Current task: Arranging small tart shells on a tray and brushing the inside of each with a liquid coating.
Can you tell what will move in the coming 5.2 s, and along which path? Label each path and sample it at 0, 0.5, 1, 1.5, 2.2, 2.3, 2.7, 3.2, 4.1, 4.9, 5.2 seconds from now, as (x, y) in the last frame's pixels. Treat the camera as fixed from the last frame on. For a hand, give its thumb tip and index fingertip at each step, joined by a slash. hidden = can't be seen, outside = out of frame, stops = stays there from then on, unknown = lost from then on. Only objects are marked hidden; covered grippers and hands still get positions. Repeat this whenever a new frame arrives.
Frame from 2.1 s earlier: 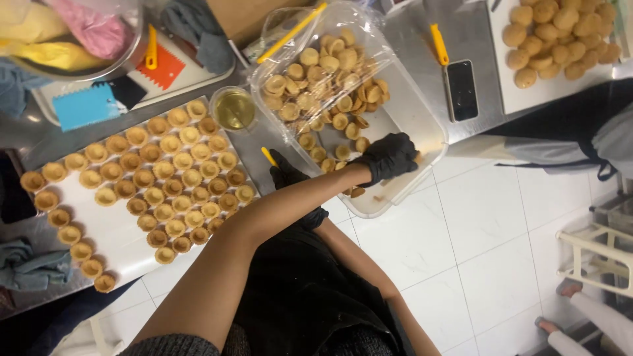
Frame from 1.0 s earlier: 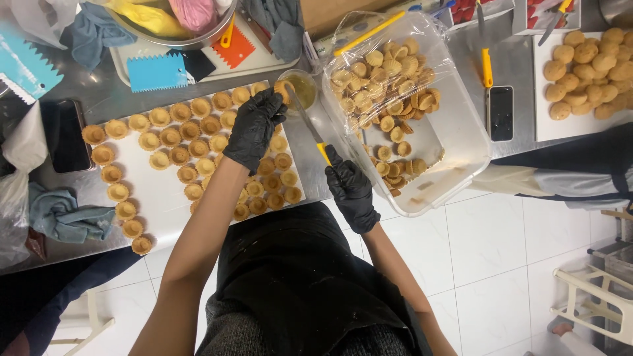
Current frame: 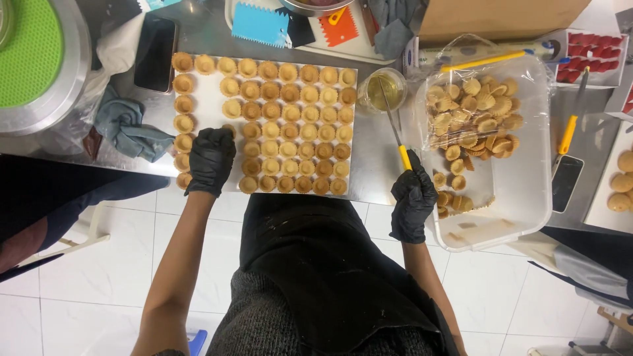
yellow-handled metal spatula: (399, 140) (394, 156) (392, 187) (393, 152) (402, 122) (409, 125) (415, 128) (408, 129) (393, 132) (382, 128) (386, 109)
small tart shell: hidden hidden hidden hidden (342, 92) (351, 87) (386, 82) (366, 108) (236, 149) stops
small tart shell: hidden hidden hidden hidden hidden hidden hidden hidden hidden (483, 168) (478, 155)
left hand: (230, 140)/(230, 137) (245, 136)/(246, 135) (476, 171)/(482, 153) (486, 183)/(482, 183) (337, 96)/(339, 95) (346, 89)/(347, 85) (381, 80)/(384, 77) (360, 125)/(360, 111) (321, 143)/(321, 130) (481, 178)/(480, 164) (461, 171)/(470, 151)
right hand: (413, 183)/(413, 155) (414, 201)/(407, 173) (394, 208)/(397, 191) (392, 187)/(396, 174) (421, 145)/(409, 135) (425, 153)/(414, 140) (407, 172)/(422, 150) (407, 160)/(415, 142) (392, 160)/(399, 145) (382, 164)/(386, 152) (383, 139)/(385, 126)

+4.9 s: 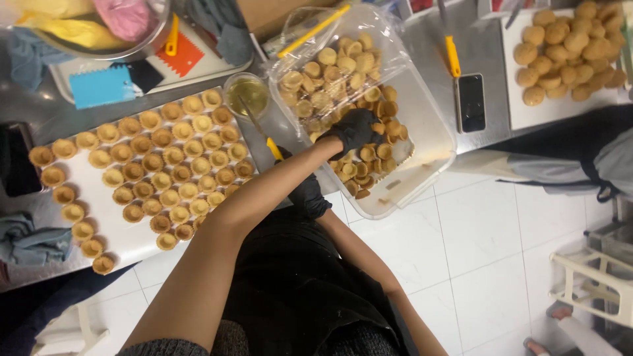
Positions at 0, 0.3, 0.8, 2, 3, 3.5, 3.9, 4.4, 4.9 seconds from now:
yellow-handled metal spatula: (265, 136) (250, 120) (262, 134) (270, 138) (285, 145) (275, 141) (264, 127) (285, 142) (281, 142)
small tart shell: (378, 129) (329, 135) (198, 138) (194, 196) (156, 242) stops
small tart shell: hidden hidden hidden hidden hidden hidden (380, 180) (237, 110) (255, 108)
left hand: (381, 138)/(376, 125) (320, 158)/(322, 134) (191, 153)/(194, 149) (195, 213)/(185, 203) (250, 189)/(259, 170) (383, 132)/(383, 127) (372, 199)/(370, 176) (227, 117)/(231, 114) (241, 114)/(246, 111)
right hand: (281, 169)/(281, 156) (262, 150)/(260, 136) (277, 148)/(272, 143) (290, 170)/(285, 147) (298, 177)/(299, 155) (296, 176)/(296, 160) (272, 136)/(271, 124) (314, 168)/(302, 153) (301, 176)/(294, 153)

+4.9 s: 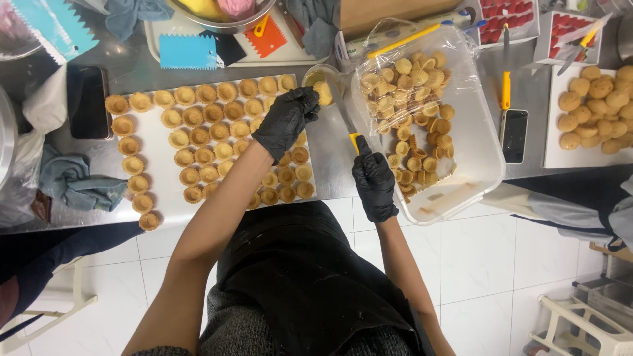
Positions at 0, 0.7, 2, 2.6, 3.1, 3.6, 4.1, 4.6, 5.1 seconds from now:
yellow-handled metal spatula: (349, 127) (324, 124) (329, 122) (337, 133) (342, 139) (351, 153) (349, 139) (348, 150) (327, 140)
small tart shell: (322, 93) (181, 228) (197, 216) stops
small tart shell: hidden hidden hidden (319, 117) (315, 96) (280, 89) (147, 127) (159, 123) (159, 123)
left hand: (311, 95)/(315, 94) (183, 243)/(176, 235) (428, 145)/(424, 144) (310, 129)/(314, 120) (306, 100)/(308, 98) (264, 100)/(270, 97) (150, 134)/(147, 134) (233, 102)/(239, 88) (408, 137)/(410, 130)
right hand: (357, 163)/(360, 139) (336, 149)/(334, 132) (331, 159)/(336, 137) (350, 155)/(345, 138) (349, 178)/(353, 158) (356, 185)/(357, 167) (358, 172)/(361, 151) (358, 182)/(361, 164) (342, 181)/(342, 170)

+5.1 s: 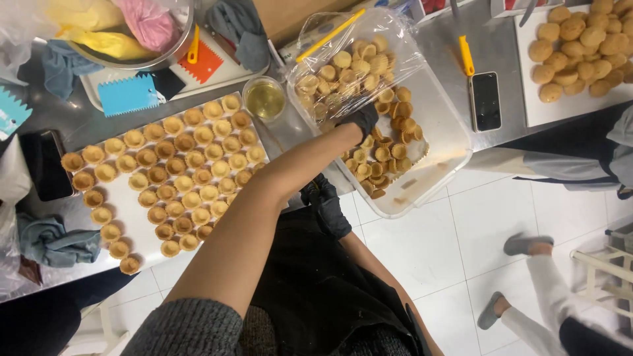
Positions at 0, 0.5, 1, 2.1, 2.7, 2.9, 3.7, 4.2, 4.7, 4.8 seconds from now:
yellow-handled metal spatula: (281, 149) (270, 130) (295, 141) (295, 137) (295, 142) (300, 143) (296, 136) (289, 144) (279, 154) (281, 151)
small tart shell: hidden (325, 147) (250, 113) (146, 200) (132, 198) stops
small tart shell: hidden hidden hidden hidden hidden hidden hidden (328, 126) (256, 102) (259, 101)
left hand: (370, 120)/(371, 113) (308, 169)/(308, 153) (238, 121)/(242, 121) (139, 203)/(132, 200) (139, 201)/(132, 200) (229, 155)/(226, 147) (387, 112)/(383, 112) (319, 149)/(320, 143) (244, 113)/(247, 112) (244, 114)/(248, 109)
right hand: (306, 186)/(305, 175) (281, 146)/(276, 125) (318, 167)/(309, 152) (307, 165)/(306, 144) (310, 168)/(310, 150) (311, 168)/(313, 150) (309, 170)/(310, 153) (299, 146)/(295, 134) (297, 185)/(296, 168) (304, 188)/(298, 163)

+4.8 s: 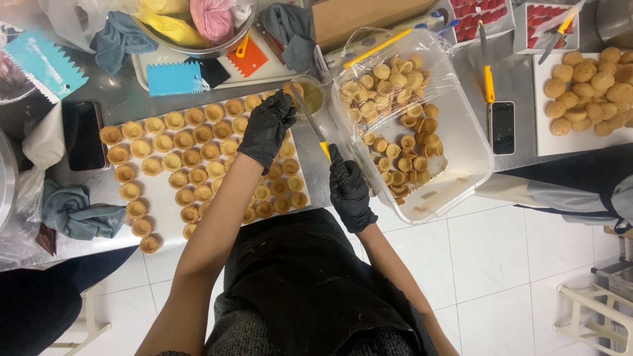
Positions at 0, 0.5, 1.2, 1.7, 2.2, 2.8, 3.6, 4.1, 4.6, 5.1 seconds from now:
yellow-handled metal spatula: (318, 133) (340, 134) (332, 130) (323, 137) (315, 137) (309, 125) (326, 137) (323, 133) (318, 139) (339, 157)
small tart shell: (293, 92) (281, 103) (166, 182) stops
small tart shell: hidden hidden hidden hidden hidden (279, 142) (306, 94) (235, 153) (166, 209) (171, 203)
left hand: (284, 98)/(288, 95) (267, 120)/(269, 113) (164, 203)/(163, 190) (397, 148)/(406, 143) (415, 153)/(414, 153) (272, 155)/(269, 133) (297, 107)/(296, 88) (184, 208)/(178, 191) (166, 228)/(175, 214) (428, 160)/(432, 158)
right hand: (333, 174)/(334, 146) (344, 164)/(346, 141) (342, 163)/(344, 145) (341, 174)/(340, 171) (324, 158)/(329, 152) (330, 140)/(325, 139) (339, 178)/(340, 155) (349, 175)/(343, 143) (348, 176)/(338, 145) (358, 191)/(354, 190)

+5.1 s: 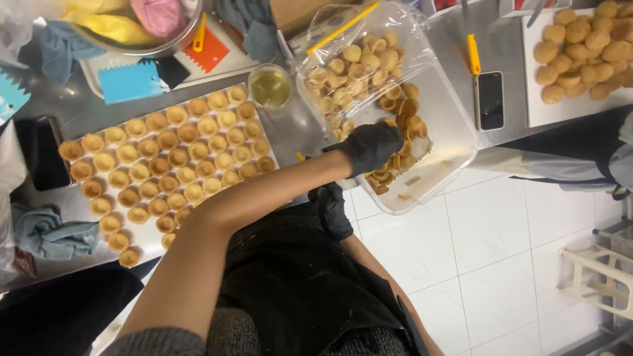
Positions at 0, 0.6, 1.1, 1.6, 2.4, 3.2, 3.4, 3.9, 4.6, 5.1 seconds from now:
yellow-handled metal spatula: (298, 154) (265, 130) (267, 124) (274, 130) (258, 133) (279, 126) (272, 127) (263, 128) (255, 131) (253, 146)
small tart shell: hidden hidden (238, 115) (253, 93) (144, 259) (134, 243) stops
small tart shell: hidden hidden hidden hidden hidden hidden hidden hidden (203, 131) (228, 102)
left hand: (386, 148)/(390, 145) (456, 203)/(442, 195) (223, 128)/(227, 123) (236, 98)/(243, 97) (138, 277)/(130, 272) (308, 168)/(318, 147) (377, 122)/(381, 120) (387, 131)/(389, 130) (203, 141)/(190, 125) (223, 112)/(214, 95)
right hand: (322, 187)/(318, 186) (274, 151)/(275, 134) (295, 136)/(283, 130) (296, 172)/(293, 150) (280, 159)/(273, 140) (296, 169)/(298, 148) (308, 163)/(313, 145) (283, 169)/(285, 153) (280, 142)/(270, 144) (277, 184)/(274, 160)

